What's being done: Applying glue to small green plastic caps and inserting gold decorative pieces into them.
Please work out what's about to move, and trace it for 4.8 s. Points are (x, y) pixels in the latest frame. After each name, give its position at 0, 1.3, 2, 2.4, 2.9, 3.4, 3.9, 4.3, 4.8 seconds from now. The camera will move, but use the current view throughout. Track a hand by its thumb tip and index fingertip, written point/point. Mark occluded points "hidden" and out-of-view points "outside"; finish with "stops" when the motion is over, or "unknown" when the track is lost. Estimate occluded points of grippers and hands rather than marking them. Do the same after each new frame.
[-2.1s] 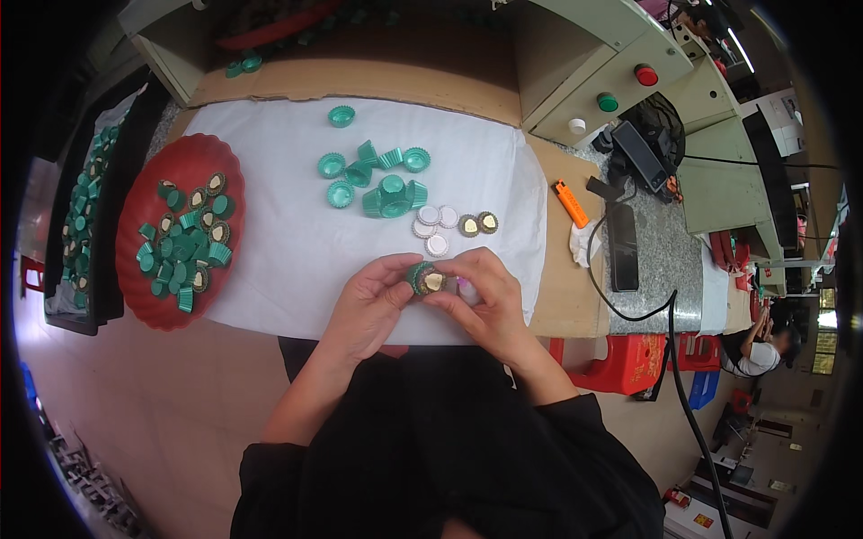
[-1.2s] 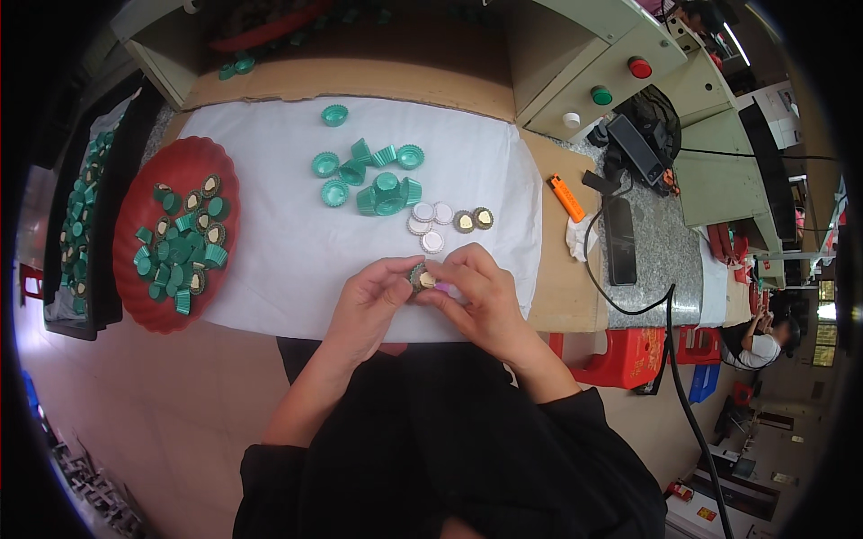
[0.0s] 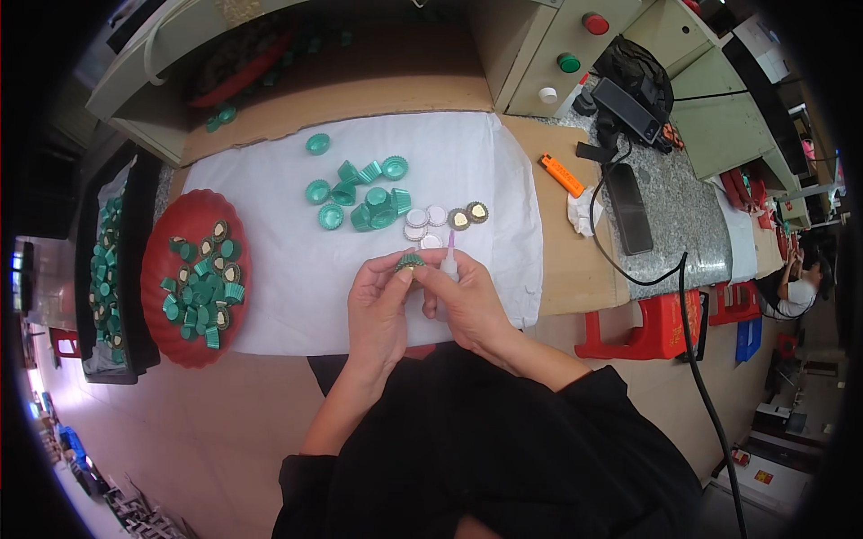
left hand: (406, 271)/(406, 260) (399, 272)/(403, 253) (405, 275)/(411, 264) (391, 262)/(406, 246) (395, 267)/(405, 248) (406, 278)/(410, 253) (409, 276)/(413, 248) (405, 274)/(410, 253) (402, 270)/(410, 259)

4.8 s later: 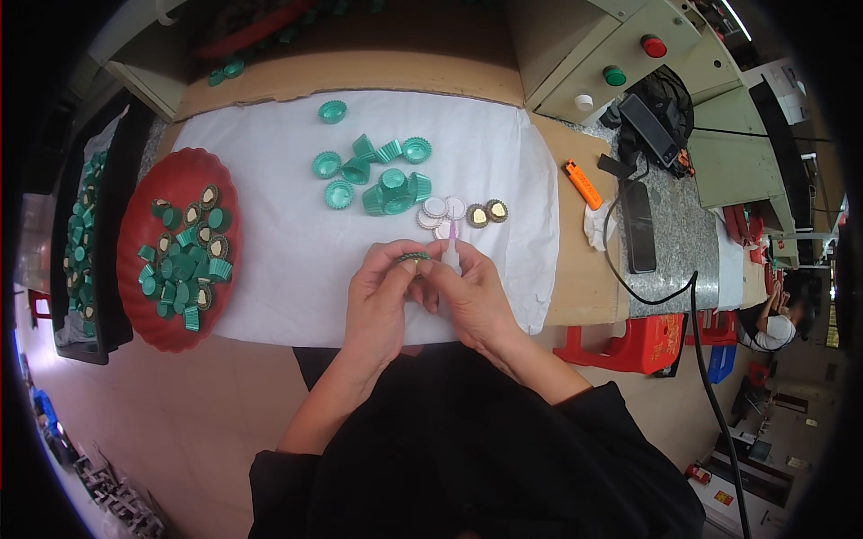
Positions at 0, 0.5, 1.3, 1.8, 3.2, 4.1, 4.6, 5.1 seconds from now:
small glue bottle with purple nozzle: (450, 256) (459, 251) (459, 261) (453, 255) (520, 245) (503, 222) (501, 249) (478, 260)
green fluted plastic cap: (414, 259) (416, 255) (413, 266) (416, 269) (391, 256) (404, 259) (413, 265) (409, 266)
round gold decorative piece: (415, 263) (421, 253) (424, 266) (428, 268) (450, 255) stops
round gold decorative piece: (477, 216) (477, 216) (477, 216) (477, 216) (477, 216) (485, 225) (466, 247) (447, 254)
left hand: (412, 262)/(422, 252) (430, 274)/(425, 243) (425, 286)/(414, 258) (424, 291)/(414, 266) (398, 275)/(376, 254) (404, 280)/(395, 247) (410, 281)/(408, 249) (395, 277)/(403, 248)
right hand: (425, 262)/(428, 258) (437, 251)/(434, 260) (438, 262)/(434, 259) (438, 267)/(427, 260) (502, 254)/(503, 247) (485, 239)/(491, 212) (470, 266)/(468, 235) (447, 270)/(448, 234)

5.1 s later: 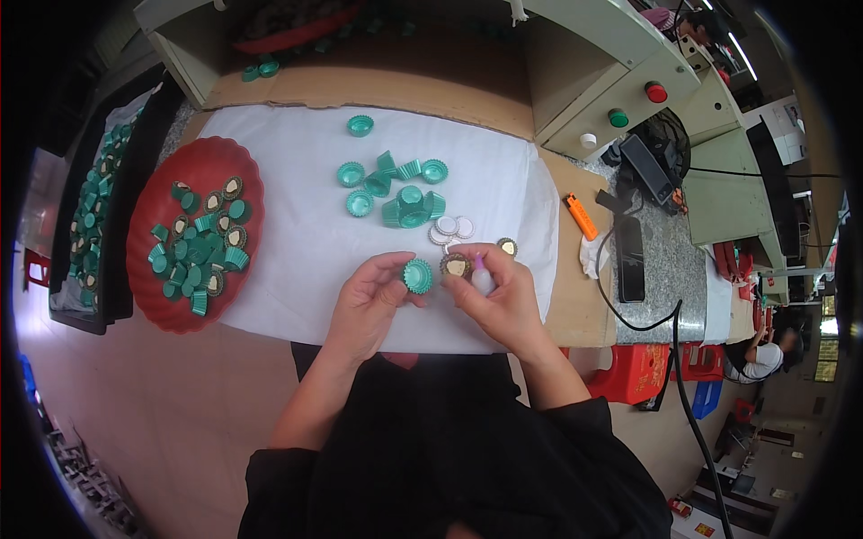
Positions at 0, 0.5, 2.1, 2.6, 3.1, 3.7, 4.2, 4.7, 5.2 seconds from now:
small glue bottle with purple nozzle: (481, 276) (462, 296) hidden (461, 295) (449, 300) (456, 279) (448, 277) (450, 279) (476, 284)
green fluted plastic cap: (417, 276) hidden (422, 286) (422, 288) (418, 287) (412, 274) (408, 272) (407, 272) (399, 275)
round gold decorative piece: (456, 267) (436, 296) hidden (427, 289) (425, 293) (416, 281) (412, 277) (412, 272) (405, 279)
right hand: (452, 283)/(456, 250) (448, 314)/(454, 280) unknown

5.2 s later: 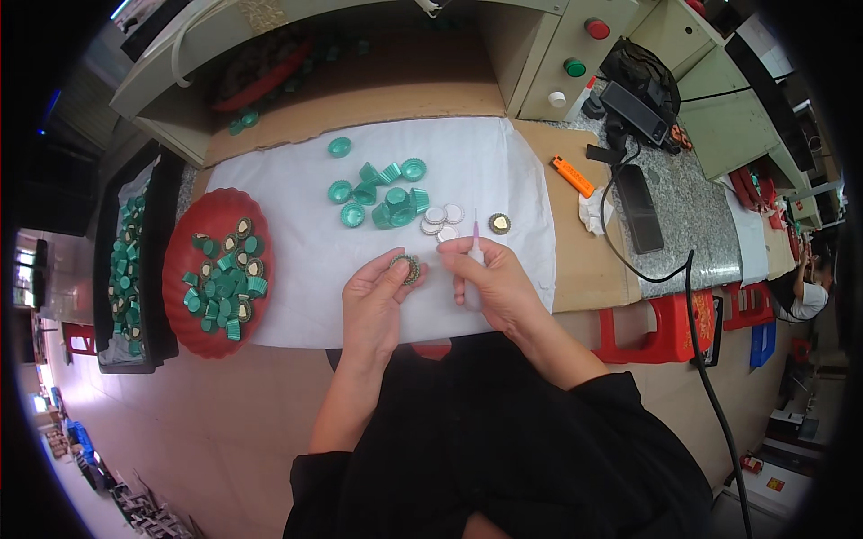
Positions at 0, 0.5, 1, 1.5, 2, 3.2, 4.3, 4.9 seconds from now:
small glue bottle with purple nozzle: (475, 263) (494, 251) (491, 251) (447, 271) (476, 232) (457, 249) (461, 238) (514, 233)
green fluted plastic cap: (352, 216) (352, 216) (371, 241) (399, 276) (400, 256) stops
left hand: (404, 267)/(406, 252) (306, 244)/(287, 225) (377, 263)/(358, 233) (411, 298)/(397, 258) (380, 260)/(400, 242) (388, 262)/(402, 243) stops
right hand: (452, 257)/(446, 253) (494, 238)/(481, 221) (492, 242)/(477, 221) (457, 264)/(438, 252) (472, 242)/(478, 217) (446, 264)/(458, 235) (450, 243)/(464, 221) (501, 256)/(493, 236)

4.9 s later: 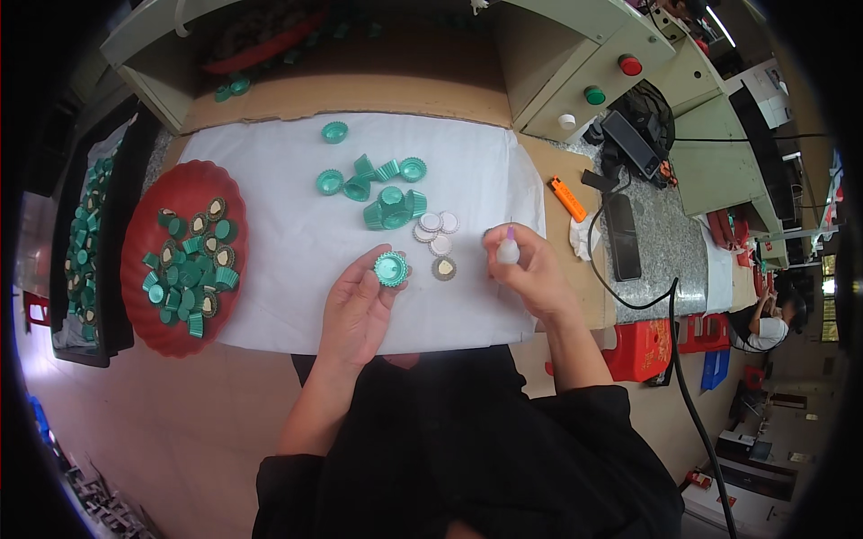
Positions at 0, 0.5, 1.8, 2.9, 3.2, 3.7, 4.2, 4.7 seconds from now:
small glue bottle with purple nozzle: (508, 251) (466, 272) (456, 292) (436, 307) (457, 284) (460, 278) (460, 283) (452, 294)
green fluted plastic cap: (391, 268) (403, 276) (405, 280) (404, 283) (410, 282) stops
round gold decorative piece: (444, 268) (446, 270) (416, 280) stops
left hand: (370, 273)/(387, 249) (398, 291)/(393, 255) (391, 287)/(403, 266) (412, 290)/(411, 276) (409, 290)/(405, 277) (415, 285)/(413, 271) (396, 276)/(411, 260) (403, 282)/(411, 266)
right hand: (492, 273)/(486, 252) (458, 286)/(448, 263) (431, 299)/(430, 266) (438, 308)/(421, 280) (424, 300)/(420, 274) (422, 288)/(420, 267) (429, 298)/(422, 265) (437, 298)/(422, 268)

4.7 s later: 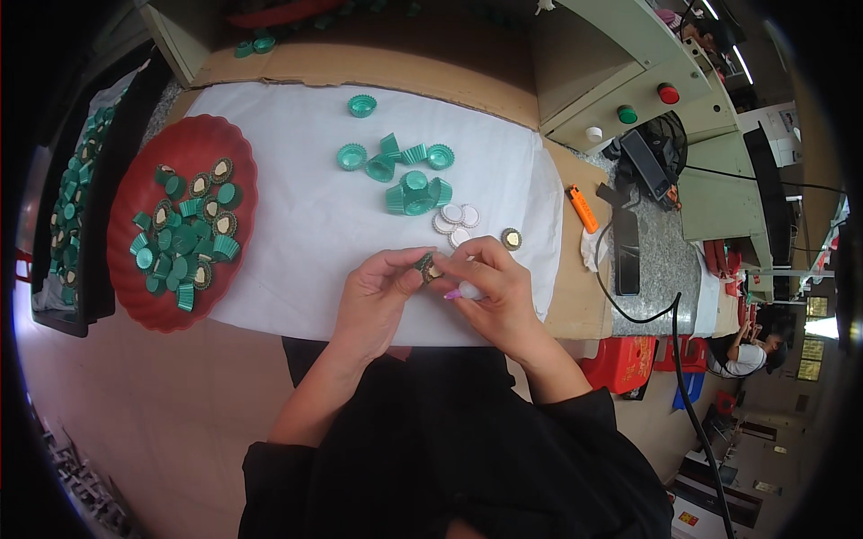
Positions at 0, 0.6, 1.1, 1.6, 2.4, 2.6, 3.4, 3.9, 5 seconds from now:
small glue bottle with purple nozzle: (468, 290) (486, 269) (486, 264) (486, 266) (477, 263) (471, 268) (479, 265) (488, 264) (473, 266)
round gold decorative piece: (433, 271) (437, 274) (438, 275) (435, 276) (427, 261) (429, 262) (420, 260) (429, 259) (436, 280)
left hand: (418, 272)/(428, 256) (442, 285)/(439, 256) (445, 288)/(435, 258) (439, 285)/(437, 255) (425, 275)/(426, 244) (422, 266)/(427, 242) (410, 261)/(420, 238) (423, 272)/(421, 245) (433, 274)/(436, 263)
right hand: (450, 292)/(442, 260) (449, 277)/(448, 257) (453, 271)/(450, 269) (452, 271)/(450, 270) (446, 260)/(440, 252) (440, 269)/(436, 256) (448, 266)/(436, 261) (460, 264)/(443, 264) (441, 275)/(440, 270)

